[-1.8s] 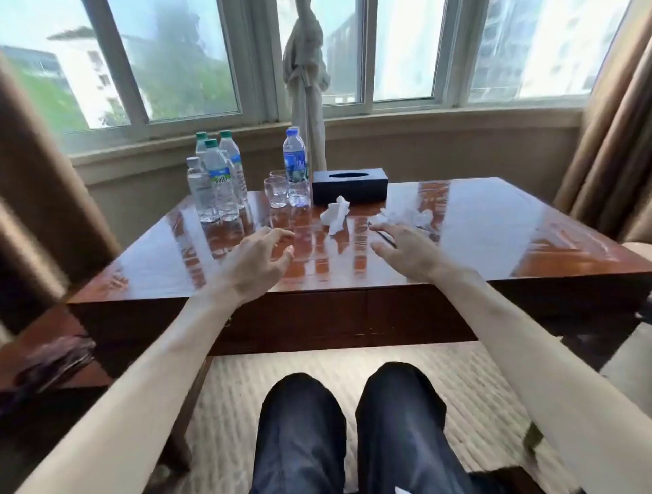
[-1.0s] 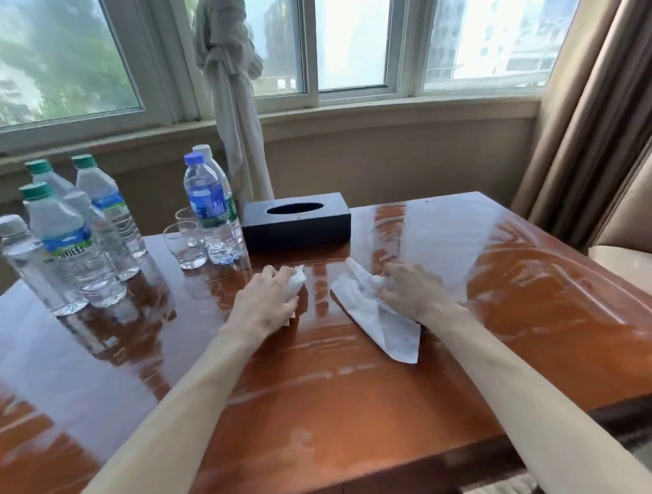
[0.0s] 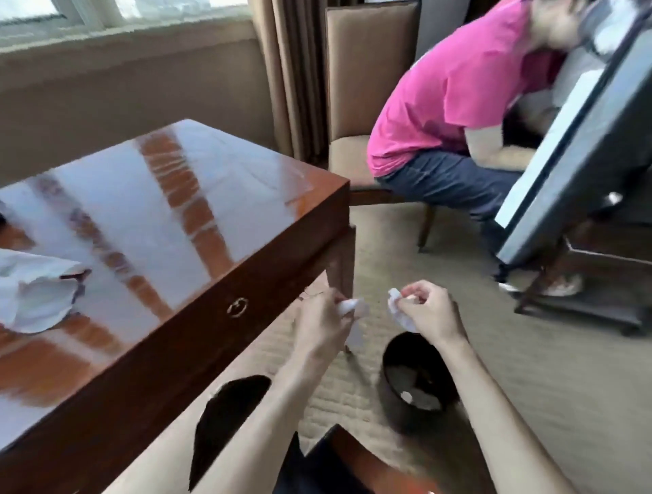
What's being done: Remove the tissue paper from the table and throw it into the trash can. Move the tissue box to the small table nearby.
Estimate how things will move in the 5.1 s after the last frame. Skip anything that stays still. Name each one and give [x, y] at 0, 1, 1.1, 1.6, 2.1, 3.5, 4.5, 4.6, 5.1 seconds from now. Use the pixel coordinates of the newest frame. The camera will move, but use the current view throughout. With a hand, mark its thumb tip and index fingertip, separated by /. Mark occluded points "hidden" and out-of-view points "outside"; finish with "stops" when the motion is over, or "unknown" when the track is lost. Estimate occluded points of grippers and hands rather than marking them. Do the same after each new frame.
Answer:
flat white tissue sheet: [37, 290] [37, 290] [37, 290] [31, 283] [100, 235] hidden hidden hidden hidden
left hand: [351, 307]/[345, 307] [357, 315]/[362, 295] [321, 312]/[331, 294] outside [45, 232]/[57, 241] [334, 224]/[330, 199] outside outside outside
right hand: [392, 296]/[401, 300] [383, 313]/[379, 295] [359, 289]/[350, 270] outside/[17, 251] [63, 197]/[46, 195] [362, 297]/[356, 289] outside outside outside

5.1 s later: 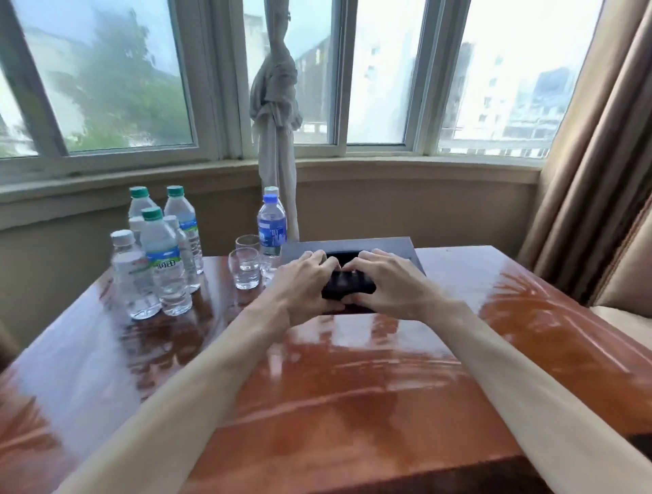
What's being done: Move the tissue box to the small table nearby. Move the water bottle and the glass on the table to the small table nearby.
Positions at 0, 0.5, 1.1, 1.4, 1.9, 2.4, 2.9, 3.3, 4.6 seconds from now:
black tissue box: [348, 273] [10, 383] outside outside outside outside outside stops
small white-capped bottle: [133, 275] [133, 275] [133, 275] [133, 275] [133, 275] [133, 275] [133, 275] [133, 275] outside
green-capped water bottle: [165, 262] [165, 262] [165, 262] [165, 262] [165, 262] [165, 262] [165, 262] [165, 262] outside
left hand: [348, 304]/[335, 273] outside outside outside outside outside outside [134, 299]/[103, 276] outside
right hand: [343, 296]/[343, 270] outside outside outside outside/[8, 385] outside [44, 303]/[46, 271] [144, 297]/[177, 271] outside

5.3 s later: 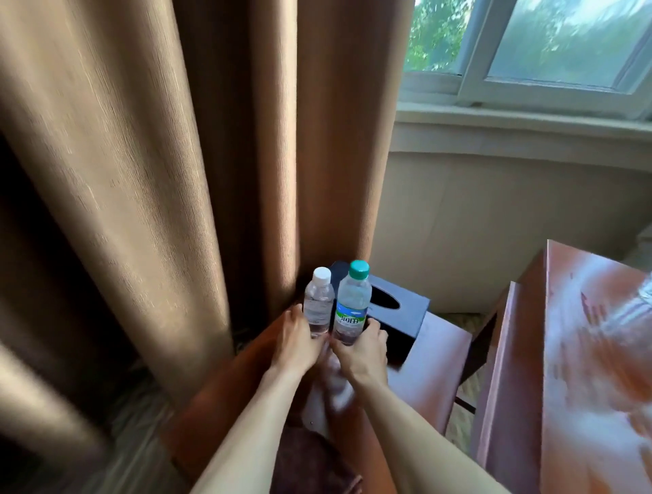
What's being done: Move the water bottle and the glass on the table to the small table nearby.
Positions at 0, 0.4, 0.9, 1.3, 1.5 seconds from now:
left hand: [327, 334]/[310, 319] [394, 334]/[367, 306] outside outside outside
right hand: [329, 338]/[359, 327] [428, 313]/[422, 279] outside outside outside

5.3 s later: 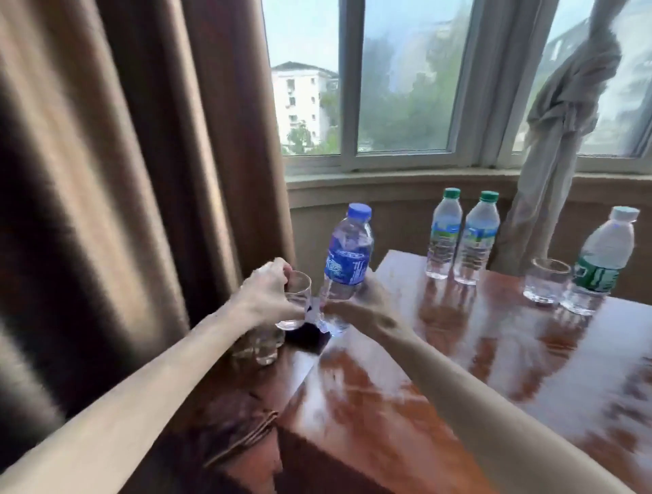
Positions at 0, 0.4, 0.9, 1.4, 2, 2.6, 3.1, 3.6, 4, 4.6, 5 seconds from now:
clear drinking glass: [292, 300] [188, 353] [213, 369] [206, 369] hidden hidden hidden hidden hidden [212, 366] [212, 366]
blue-capped water bottle: [345, 268] [218, 329] [234, 342] [230, 341] [232, 349] stops
green-capped water bottle: [443, 234] [443, 234] [443, 234] [443, 234] [443, 234] [434, 230] [375, 225] [145, 315] [143, 369] [146, 371] [136, 366]
green-capped water bottle: [476, 238] [476, 238] [476, 238] [476, 238] [476, 238] [466, 237] [411, 230] [187, 308] [178, 353] [184, 361] [177, 365]
left hand: [305, 312]/[291, 278] [204, 361]/[189, 343] [224, 368]/[207, 344] [210, 362]/[191, 329] [397, 271]/[385, 244] [450, 258]/[426, 236] [389, 253]/[373, 235] [170, 348]/[161, 317] [166, 387]/[145, 375] [168, 398]/[156, 398] [202, 354]/[194, 341]
right hand: [321, 308]/[335, 295] [211, 351]/[232, 344] [223, 366]/[244, 351] [228, 365]/[250, 349] [440, 278]/[438, 262] [451, 263]/[473, 253] [395, 253]/[410, 249] [175, 335]/[197, 322] [164, 378]/[186, 368] [168, 395]/[194, 378] [206, 348]/[210, 351]

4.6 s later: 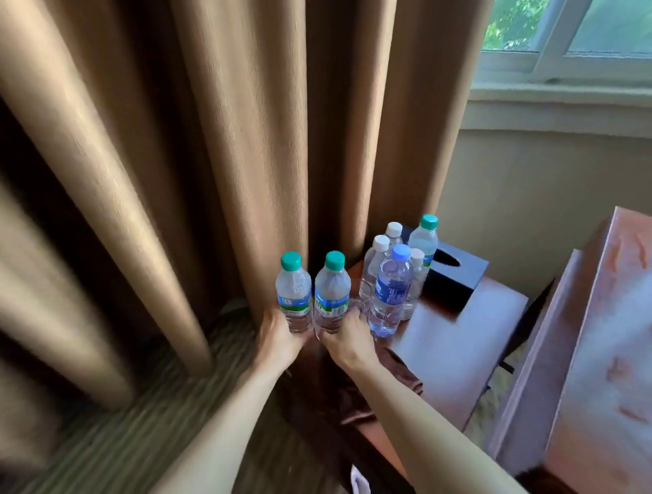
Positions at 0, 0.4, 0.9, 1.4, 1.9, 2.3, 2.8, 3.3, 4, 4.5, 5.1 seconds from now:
clear drinking glass: outside outside outside outside outside [576, 251] [418, 330] [428, 331] [430, 326] [424, 332] [424, 332]
white-capped green-label bottle: outside outside outside outside outside outside [463, 258] [453, 279] stops
brown rag: [375, 389] [375, 389] [375, 389] [375, 389] [375, 389] [375, 389] [375, 389] [375, 389] [375, 389] [355, 379] [376, 421]
left hand: [316, 330]/[303, 326] [410, 309]/[389, 285] outside outside outside [634, 272]/[587, 212] [440, 347]/[422, 315] [442, 343]/[420, 309] [438, 347]/[415, 294] [331, 386]/[321, 361] [327, 376]/[326, 353]
right hand: [316, 327]/[339, 313] [411, 300]/[408, 303] outside outside outside outside [439, 284]/[465, 277] [434, 300]/[455, 293] [449, 306]/[482, 306] [338, 394]/[355, 355] [358, 413]/[356, 380]

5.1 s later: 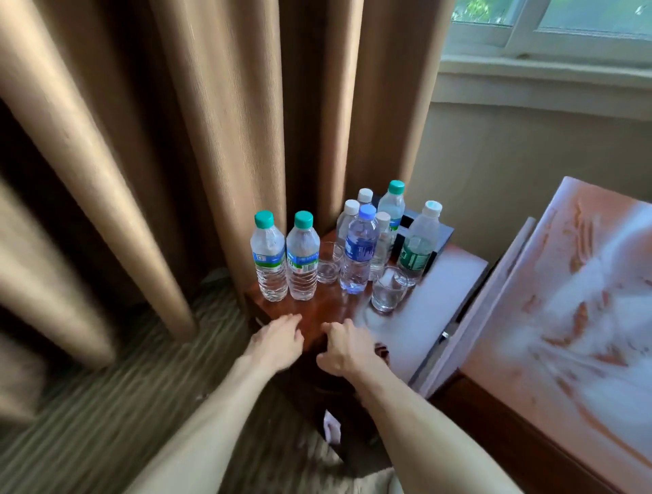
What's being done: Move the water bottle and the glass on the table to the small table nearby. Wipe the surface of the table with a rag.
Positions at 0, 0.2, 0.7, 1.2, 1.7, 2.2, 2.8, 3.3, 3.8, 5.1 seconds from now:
brown rag: [341, 365] [332, 328] [521, 352] [511, 318] [525, 367] [558, 244] [562, 245] [583, 232] [572, 217] [552, 272]
left hand: [299, 327]/[299, 309] [295, 279]/[300, 265] [479, 295]/[503, 307] [461, 268]/[468, 274] [476, 292]/[487, 277] [537, 230]/[532, 219] [545, 243]/[535, 228] [563, 236]/[549, 218] [552, 235]/[540, 215] [541, 223]/[527, 214]
right hand: [325, 357]/[326, 331] [311, 314]/[302, 288] [518, 402]/[511, 349] [499, 314]/[530, 307] [513, 372]/[497, 309] [537, 217]/[542, 218] [543, 218]/[543, 211] [570, 207]/[566, 196] [557, 194]/[559, 189] [535, 236]/[523, 229]

